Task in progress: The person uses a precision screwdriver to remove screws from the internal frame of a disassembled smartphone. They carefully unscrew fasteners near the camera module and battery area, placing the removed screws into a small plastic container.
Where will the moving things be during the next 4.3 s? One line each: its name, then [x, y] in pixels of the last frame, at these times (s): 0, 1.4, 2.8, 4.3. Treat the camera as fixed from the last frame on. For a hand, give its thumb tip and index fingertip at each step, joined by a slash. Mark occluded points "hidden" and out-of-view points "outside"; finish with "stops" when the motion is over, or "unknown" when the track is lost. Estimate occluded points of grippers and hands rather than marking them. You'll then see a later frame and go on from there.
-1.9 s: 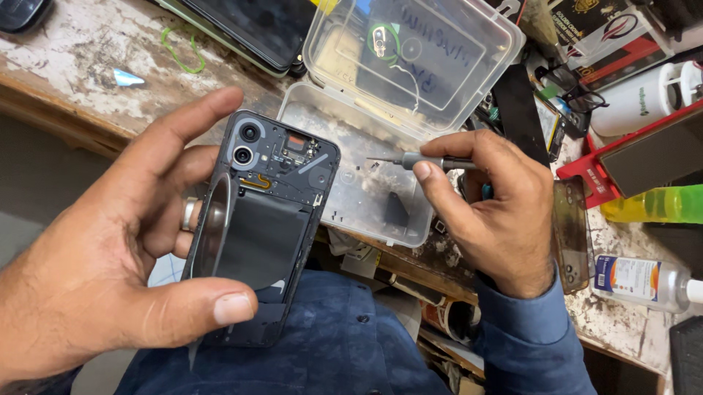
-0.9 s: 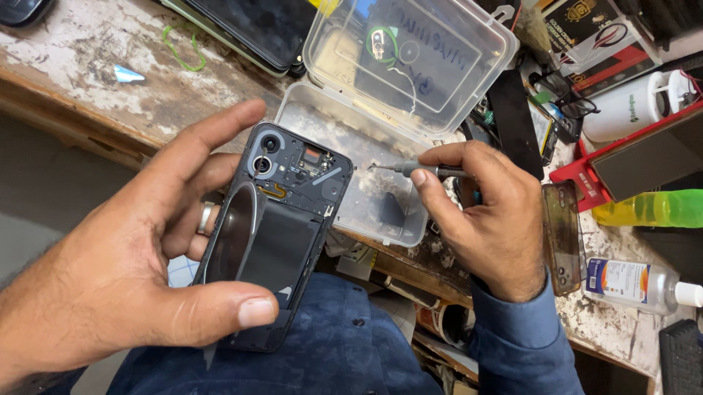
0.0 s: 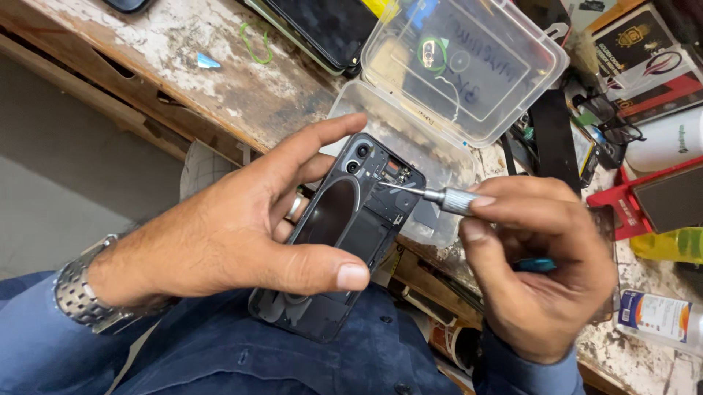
disassembled black smartphone: [338, 236] [332, 242] [336, 243] [326, 258]
silver precision screwdriver: [453, 200] [422, 199] [454, 199] [423, 210]
teal precision screwdriver: [536, 266] [500, 255] [537, 265] [497, 276]
left hand: [351, 275]/[359, 117] [341, 280]/[372, 128] [348, 283]/[378, 162] [342, 277]/[370, 162]
right hand: [472, 219]/[491, 209] [437, 215]/[441, 203] [473, 214]/[484, 204] [429, 228]/[439, 213]

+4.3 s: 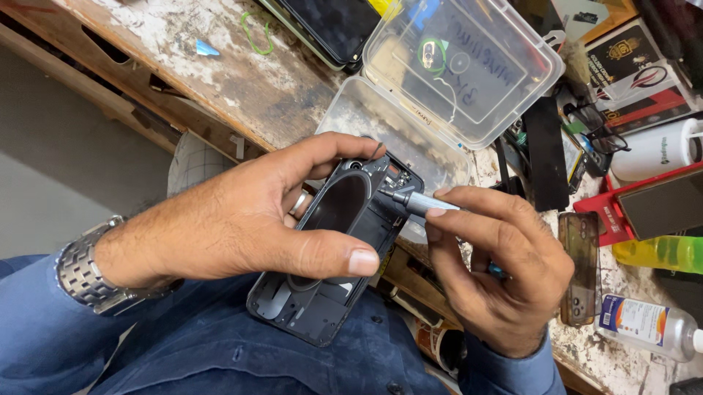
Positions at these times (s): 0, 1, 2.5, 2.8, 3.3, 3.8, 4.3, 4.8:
disassembled black smartphone: [335, 246] [337, 246] [328, 228] [332, 216] [325, 206] stops
silver precision screwdriver: [428, 205] [426, 208] [438, 207] [466, 198] [481, 193] [440, 205] stops
teal precision screwdriver: [498, 270] hidden [507, 274] [523, 267] [536, 268] [502, 279] stops
left hand: [355, 261]/[379, 155] [359, 262]/[388, 152] [351, 280]/[376, 148] [363, 274]/[373, 168] [345, 190]/[371, 122] [357, 175]/[358, 169] [352, 168]/[360, 165] [351, 169]/[357, 167]
right hand: [432, 223]/[445, 208] [428, 229]/[435, 216] [448, 222]/[465, 216] [472, 215]/[497, 208] [488, 206]/[516, 208] [445, 218]/[471, 212] stops

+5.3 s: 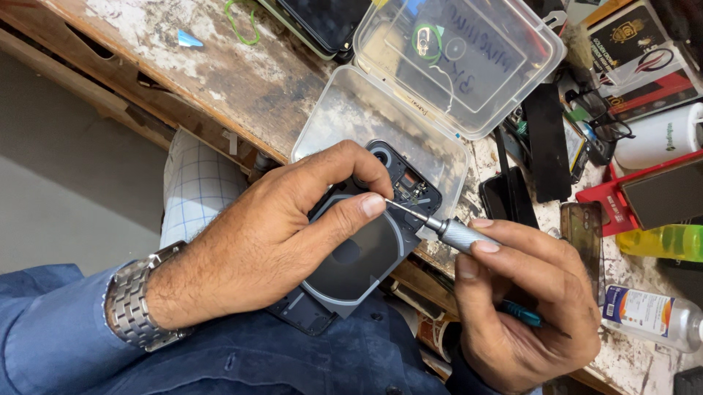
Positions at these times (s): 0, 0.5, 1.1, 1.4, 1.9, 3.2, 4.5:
disassembled black smartphone: [354, 239] [349, 233] [350, 233] [358, 232] [368, 232] [361, 235] [361, 239]
silver precision screwdriver: [461, 235] [483, 239] [505, 239] [499, 241] [445, 238] [430, 234] [423, 244]
teal precision screwdriver: [524, 316] [547, 322] [564, 323] [564, 319] [513, 305] [497, 305] hidden
left hand: [376, 205]/[381, 197] [390, 296]/[374, 119] [380, 286]/[365, 115] [383, 298]/[373, 122] [393, 311]/[387, 125] [391, 316]/[388, 126] [388, 313]/[381, 133]
right hand: [460, 244]/[492, 241] [488, 254]/[522, 251] [516, 253]/[548, 253] [507, 251]/[538, 245] [448, 253]/[476, 238] [432, 256]/[456, 239] [435, 302]/[425, 259]

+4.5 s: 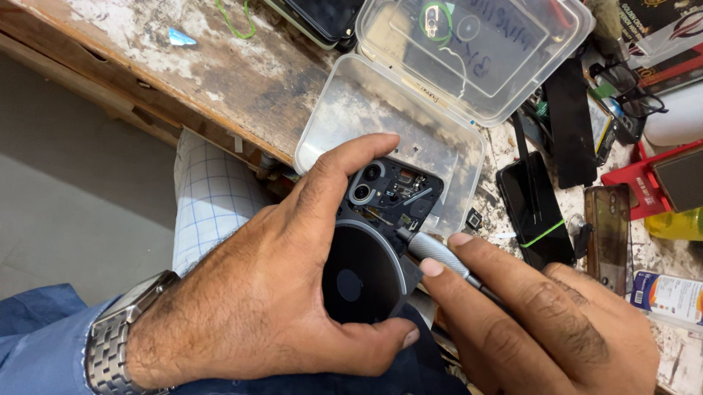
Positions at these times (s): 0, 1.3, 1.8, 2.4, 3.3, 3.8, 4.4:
disassembled black smartphone: [365, 258] [366, 260] [368, 260] [370, 261] [418, 256] [421, 294] [400, 290]
silver precision screwdriver: [435, 253] [428, 251] [433, 246] [457, 239] [603, 231] [597, 225] [588, 223]
teal precision screwdriver: hidden hidden hidden hidden [587, 294] [564, 301] [597, 288]
left hand: [399, 343]/[383, 133] [401, 344]/[384, 135] [402, 344]/[386, 136] [402, 352]/[383, 131] [418, 335]/[388, 117] [441, 312]/[382, 121] [395, 263]/[374, 123]
right hand: [451, 315]/[438, 272] [424, 286]/[445, 246] [442, 269]/[463, 235] [478, 258]/[496, 234] [633, 252]/[617, 237] [616, 246]/[613, 231] [610, 247]/[611, 231]

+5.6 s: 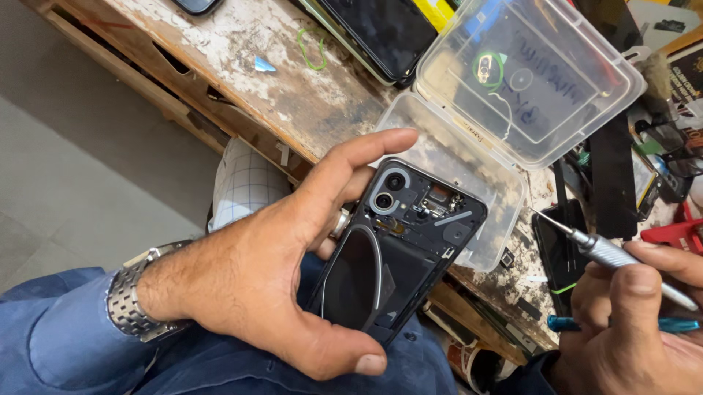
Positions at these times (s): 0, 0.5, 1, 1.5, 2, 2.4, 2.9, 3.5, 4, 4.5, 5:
disassembled black smartphone: [390, 261] [405, 259] [401, 241] [400, 234] [399, 236] [398, 247] [398, 274] [439, 331] [440, 322] [445, 317] [454, 318]
silver precision screwdriver: [611, 255] [574, 243] [512, 222] [493, 231] [506, 234] [516, 232] [551, 232] [547, 238] stops
teal precision screwdriver: [663, 325] [641, 305] [578, 267] [565, 267] [581, 276] [585, 284] [623, 298] [617, 306] [624, 311] [616, 312] [616, 315]
left hand: [369, 359]/[405, 129] [383, 327]/[384, 127] [383, 309]/[374, 115] [395, 307]/[369, 109] [383, 321]/[384, 115] [376, 314]/[391, 121] [361, 339]/[401, 144] outside/[471, 209] [419, 382]/[469, 207] [422, 371]/[468, 204] [430, 378]/[479, 208]
right hand: [637, 272]/[649, 259] [588, 251]/[606, 243] [515, 222]/[529, 214] [496, 233]/[508, 222] [511, 238]/[525, 227] [526, 239]/[542, 231] [562, 238]/[579, 228] [563, 244]/[575, 233] [570, 248]/[586, 237] [560, 249]/[580, 236] [556, 251]/[582, 239]

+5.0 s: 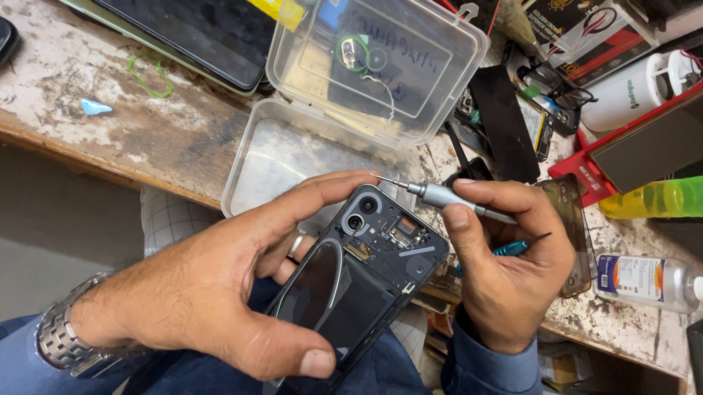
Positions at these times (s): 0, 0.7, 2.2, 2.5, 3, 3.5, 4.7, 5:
disassembled black smartphone: [351, 292] [361, 288] [338, 286] [336, 286] [329, 289] stops
silver precision screwdriver: [444, 196] [452, 201] [482, 207] [456, 240] [402, 236] [394, 237] [390, 243] [391, 242]
teal precision screwdriver: [510, 249] [523, 251] [546, 271] [535, 299] [494, 291] [486, 290] hidden hidden
left hand: [318, 355]/[370, 183] [329, 359]/[375, 176] [310, 349]/[350, 179] [304, 357]/[348, 172] [310, 361]/[347, 177] [302, 342]/[339, 174] [312, 343]/[340, 177] [308, 339]/[342, 175]
right hand: [451, 205]/[471, 188] [465, 207]/[482, 193] [497, 213]/[524, 211] [469, 246]/[494, 244] [418, 246]/[439, 232] [409, 248]/[424, 234] [399, 258]/[410, 241] [401, 254]/[410, 236]

